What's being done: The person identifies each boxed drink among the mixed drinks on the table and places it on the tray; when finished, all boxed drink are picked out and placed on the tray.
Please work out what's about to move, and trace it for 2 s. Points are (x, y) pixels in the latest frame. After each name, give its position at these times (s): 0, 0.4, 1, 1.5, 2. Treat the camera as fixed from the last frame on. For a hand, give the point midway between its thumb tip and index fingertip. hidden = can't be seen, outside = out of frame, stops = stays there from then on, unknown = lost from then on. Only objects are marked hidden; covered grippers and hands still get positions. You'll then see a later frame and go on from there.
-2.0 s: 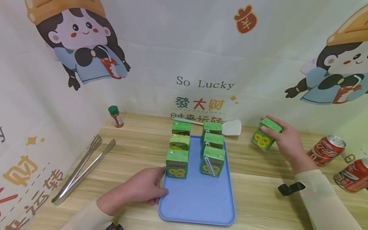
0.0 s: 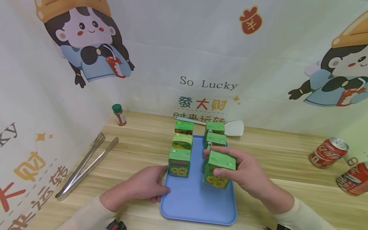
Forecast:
green juice box with yellow flowers: (219, 170) (213, 176) stops
right hand: (205, 156) (198, 165) stops

